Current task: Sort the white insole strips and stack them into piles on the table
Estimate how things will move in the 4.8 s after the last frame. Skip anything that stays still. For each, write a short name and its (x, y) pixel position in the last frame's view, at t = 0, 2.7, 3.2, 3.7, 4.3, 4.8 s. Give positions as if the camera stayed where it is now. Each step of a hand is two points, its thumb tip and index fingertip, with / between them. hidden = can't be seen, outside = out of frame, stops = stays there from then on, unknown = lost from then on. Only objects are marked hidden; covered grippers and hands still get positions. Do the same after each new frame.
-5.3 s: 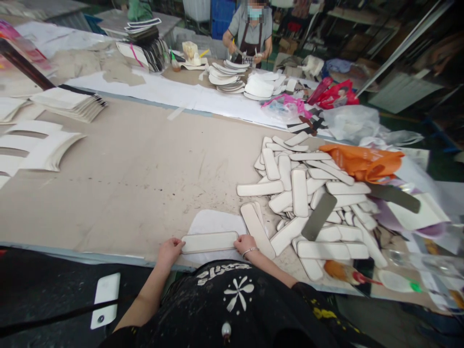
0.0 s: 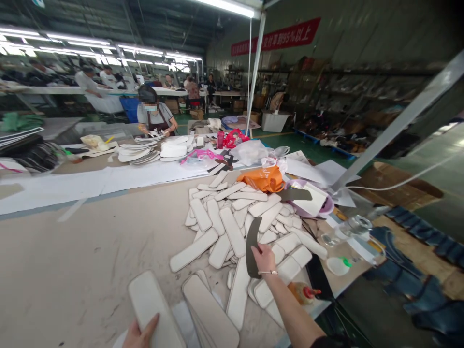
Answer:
white insole strip: (194, 250) (194, 250) (194, 250) (195, 253) (195, 250) (195, 234)
white insole strip: (233, 232) (231, 227) (237, 231) (243, 235) (243, 237) (207, 242)
right hand: (254, 248)/(252, 251) (236, 242)/(242, 226) unknown

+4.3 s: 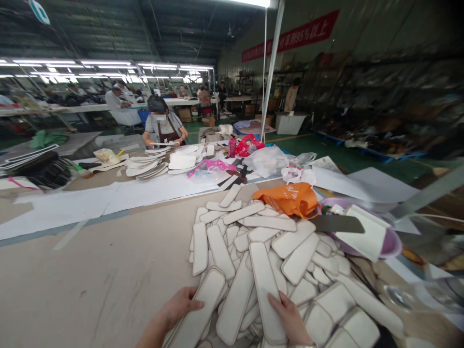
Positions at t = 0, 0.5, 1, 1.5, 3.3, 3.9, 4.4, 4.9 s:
white insole strip: (199, 309) (198, 289) hidden hidden hidden hidden hidden hidden
white insole strip: (267, 292) (215, 305) hidden hidden hidden hidden hidden hidden
thick bundle of white insole strips: hidden hidden (149, 316) (141, 334) hidden hidden outside outside
white insole strip: hidden hidden hidden hidden (296, 259) (296, 240) (240, 324) hidden
left hand: (206, 302)/(209, 300) (200, 283)/(203, 274) (121, 325)/(145, 312) (87, 347)/(116, 326) unknown
right hand: (269, 293)/(265, 296) (211, 327)/(212, 297) (194, 343)/(170, 308) (189, 335)/(168, 308) (226, 295)/(233, 280) (291, 243)/(307, 245) (244, 334)/(239, 310) outside

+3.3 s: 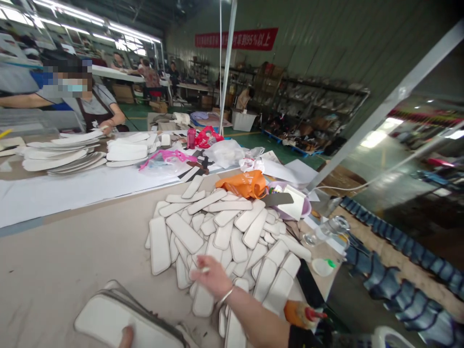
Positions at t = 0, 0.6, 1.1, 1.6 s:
white insole strip: (254, 228) (253, 216) (215, 287) hidden
right hand: (199, 274)/(204, 260) (250, 220)/(261, 219) (218, 296)/(212, 281) (255, 326)/(256, 304)

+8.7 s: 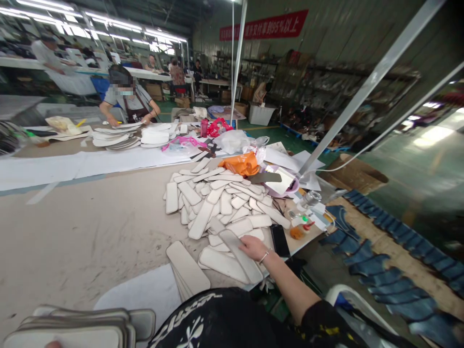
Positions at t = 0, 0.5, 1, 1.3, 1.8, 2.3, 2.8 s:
thick bundle of white insole strips: hidden hidden (106, 319) (104, 319) (134, 305) (150, 290) (149, 287)
small bunch of white insole strips: (240, 255) (215, 269) (216, 265) (222, 245) (228, 244) (169, 262) hidden
right hand: (240, 247)/(242, 248) (229, 284)/(230, 261) (231, 267)/(228, 260) (223, 252)/(222, 248) (224, 249)/(225, 246) (158, 258)/(158, 246) (154, 272)/(151, 258)

